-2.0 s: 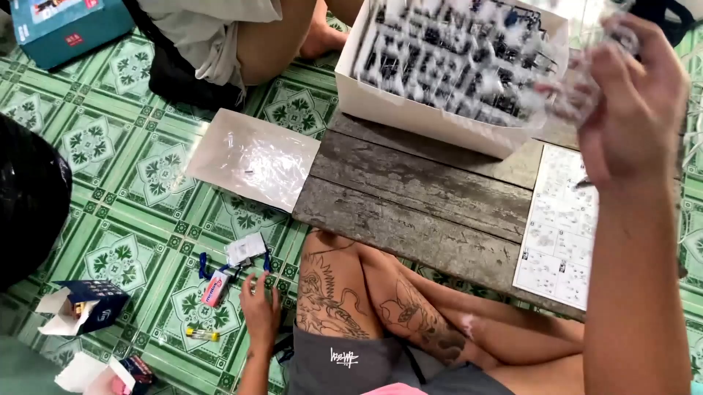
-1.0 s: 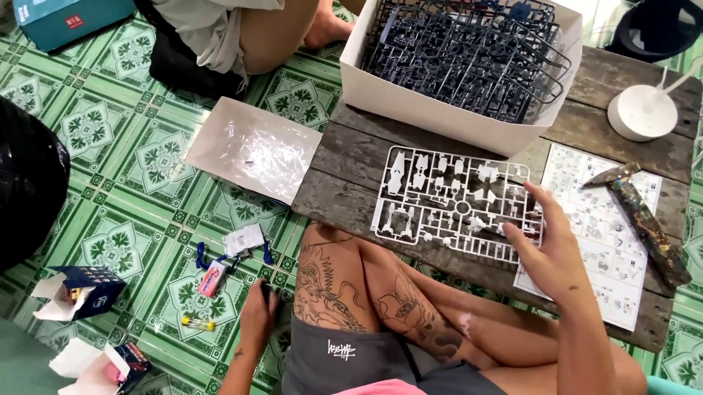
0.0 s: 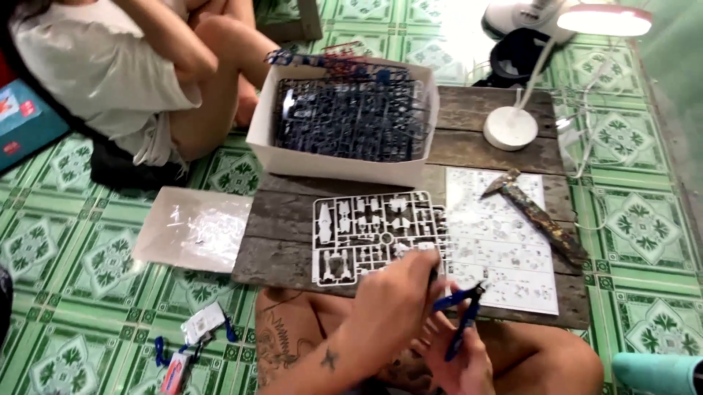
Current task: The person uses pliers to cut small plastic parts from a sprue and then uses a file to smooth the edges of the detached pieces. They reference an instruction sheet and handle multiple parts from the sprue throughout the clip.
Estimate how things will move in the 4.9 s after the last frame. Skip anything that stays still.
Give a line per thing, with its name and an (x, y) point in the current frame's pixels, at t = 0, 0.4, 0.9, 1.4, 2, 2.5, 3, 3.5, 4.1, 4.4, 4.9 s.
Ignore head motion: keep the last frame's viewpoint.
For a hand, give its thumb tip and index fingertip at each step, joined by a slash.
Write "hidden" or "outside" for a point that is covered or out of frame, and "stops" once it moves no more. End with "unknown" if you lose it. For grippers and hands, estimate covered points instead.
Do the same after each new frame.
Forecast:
white plastic sprue: (380, 237) (380, 237) (380, 237) (380, 239) (367, 242) (359, 242) stops
blue-handled cutting pliers: (465, 309) (472, 315) (463, 304) (526, 320) (540, 287) (525, 227) (520, 219) (442, 191) (459, 178) (496, 228) (506, 296)
dark flat sanding file: (433, 274) (490, 119) (463, 148) (463, 148) (463, 148) (463, 148) (463, 148) (454, 153) (464, 136) (461, 150) (461, 150)
printed instruction sheet: (500, 239) (500, 239) (500, 239) (500, 239) (500, 239) (494, 240) (475, 265) (480, 269) (479, 271) (476, 270) (458, 280)
paint-speckled hammer: (538, 217) (538, 217) (538, 217) (538, 217) (538, 217) (521, 204) (517, 192) (526, 180) stops
left hand: (447, 280)/(433, 268) (474, 141)/(466, 107) (482, 174)/(502, 162) (348, 276)/(339, 238) (319, 273)/(315, 241) (477, 307)/(479, 265) (469, 334)/(471, 290) (470, 329)/(473, 290) (469, 329)/(470, 291) (451, 338)/(457, 309) (313, 236)/(281, 207)
right hand: (467, 324)/(457, 297) (490, 321)/(462, 294) (477, 309)/(450, 287) (542, 334)/(515, 295) (535, 284)/(538, 266) (524, 239)/(532, 215) (519, 231)/(525, 207) (441, 199)/(447, 181) (462, 191)/(459, 163) (478, 232)/(481, 213) (518, 297)/(491, 293)

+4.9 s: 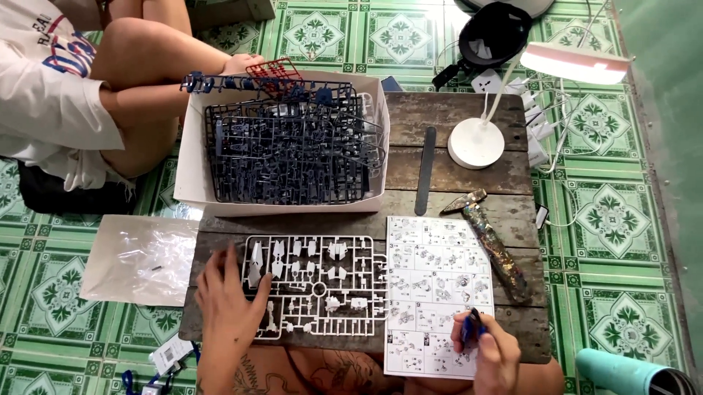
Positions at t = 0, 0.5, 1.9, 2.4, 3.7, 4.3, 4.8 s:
white plastic sprue: (315, 286) (314, 285) (318, 287) (353, 295) (373, 252) (351, 243) (365, 256)
blue-handled cutting pliers: (471, 328) (451, 298) (439, 292) (507, 260) (489, 299) (472, 324) (452, 343)
paint-speckled hammer: (493, 246) (493, 246) (493, 246) (478, 239) (428, 309) stops
left hand: (268, 274)/(231, 243) (264, 282)/(229, 264) (252, 293)/(251, 276) (285, 293)/(280, 275) (235, 276)/(287, 251) (346, 294)/(339, 264) (350, 293)/(346, 267)
right hand: (483, 332)/(458, 322) (440, 305)/(448, 286) (437, 296)/(435, 264) (500, 264)/(508, 243) (448, 307)/(469, 291) (492, 329)/(448, 308) (467, 343)/(439, 320)

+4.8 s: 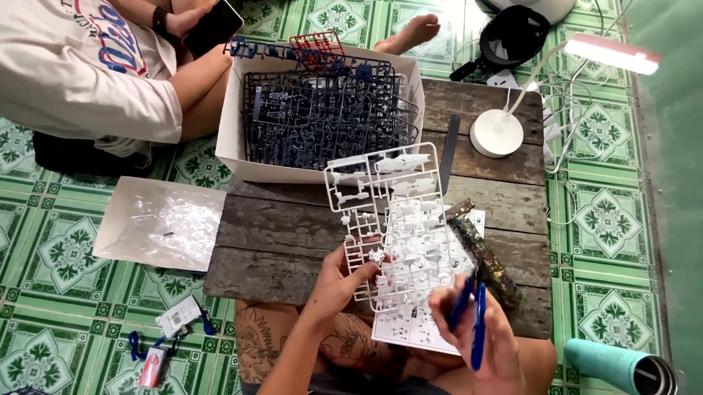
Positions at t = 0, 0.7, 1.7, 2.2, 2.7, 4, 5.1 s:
white plastic sprue: (390, 228) (410, 233) (406, 233) (404, 232) (404, 233) (390, 226) (394, 231)
blue-handled cutting pliers: (471, 309) (440, 292) (419, 283) (418, 282) (421, 285) (387, 317) (392, 309)
left hand: (375, 261)/(368, 239) (382, 262)/(388, 250) (386, 271)/(392, 262) (387, 270)/(396, 259) (387, 269)/(391, 265) (372, 264)/(349, 236) (377, 266)/(353, 239)
right hand: (487, 308)/(458, 290) (435, 304)/(432, 297) (416, 294)/(431, 311) (408, 291)/(431, 304) (414, 294)/(431, 312) (385, 305)/(362, 315) (389, 298)/(384, 322)

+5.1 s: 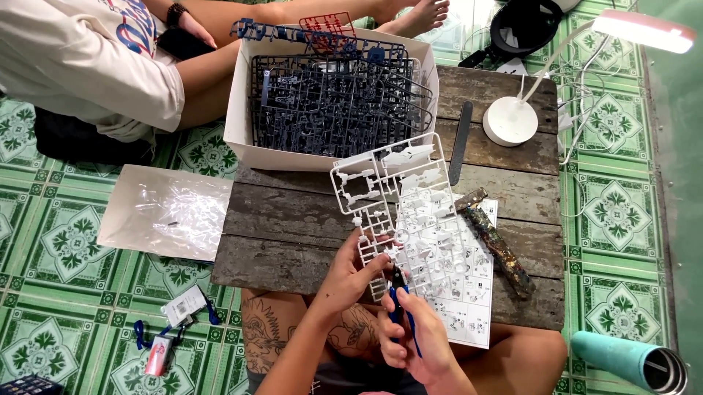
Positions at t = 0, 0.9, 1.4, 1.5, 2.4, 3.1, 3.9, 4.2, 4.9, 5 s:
white plastic sprue: (402, 219) (404, 213) (405, 214) (402, 212) (401, 219) (402, 214) (419, 223) (418, 242) (303, 122) (304, 104)
blue-handled cutting pliers: (400, 298) (394, 309) (394, 308) (395, 308) (393, 303) (403, 292) (532, 294) (508, 285) (461, 272) (465, 271)
left hand: (385, 255)/(360, 228) (383, 256)/(390, 242) (383, 256)/(388, 241) (383, 256)/(391, 239) (383, 260)/(389, 250) (383, 252)/(370, 265) (388, 259)/(400, 247) (383, 260)/(390, 253) (316, 168)/(290, 145) (325, 145)/(292, 127)
right hand: (397, 288)/(392, 311) (400, 300)/(385, 303) (399, 293)/(385, 294) (401, 294)/(386, 294) (397, 291)/(393, 305) (403, 275)/(405, 289) (503, 277)/(505, 264) (480, 280)/(484, 264) (444, 268)/(435, 259) (446, 267)/(436, 258)

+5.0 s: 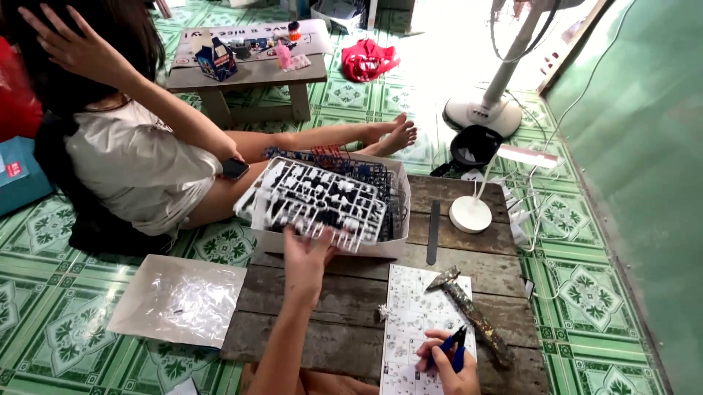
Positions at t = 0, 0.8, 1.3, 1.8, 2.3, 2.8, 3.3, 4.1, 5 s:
blue-handled cutting pliers: (453, 347) (446, 345) (446, 345) (444, 340) (417, 337) (412, 337) (416, 342) (420, 346) (425, 344)
small white plastic part: (382, 313) (381, 313) (381, 313) (381, 314) (388, 319) (390, 322) (393, 330) (397, 337) (399, 338)
left hand: (329, 231)/(303, 220) (386, 326)/(381, 294) (383, 323)/(382, 310) (381, 323)/(383, 310) (386, 323)/(391, 312) (385, 328)/(392, 317) (391, 339)/(394, 325) (392, 346)/(397, 330) (398, 350)/(397, 331)
right hand: (435, 342)/(426, 335) (454, 342)/(433, 332) (455, 341)/(432, 328) (452, 334)/(426, 326) (408, 333)/(416, 322) (405, 336)/(414, 322) (408, 339)/(413, 328) (412, 342)/(415, 333) (413, 338)/(418, 336)

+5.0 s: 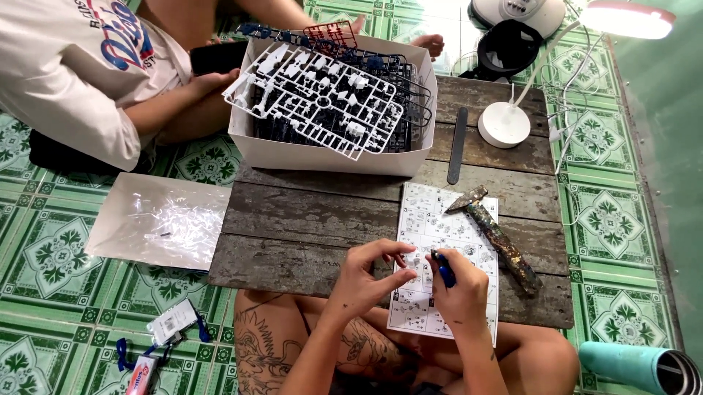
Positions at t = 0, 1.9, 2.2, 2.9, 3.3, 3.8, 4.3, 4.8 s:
blue-handled cutting pliers: (442, 267) hidden (694, 363) (584, 235) (609, 247) (610, 312) (452, 301) (450, 304)
small white plastic part: (413, 260) (403, 253) (401, 253) (406, 251) (403, 251) (407, 248) (412, 263) (435, 288)
teal metal tumbler: (640, 366) (640, 366) (639, 345) (574, 231) stops
left hand: (416, 273)/(414, 252) (408, 264)/(400, 249) (407, 262)/(400, 251) (411, 261)/(402, 253) (412, 262)/(411, 244) (402, 258)/(409, 234) (415, 283)/(407, 268) (436, 306)/(431, 287)

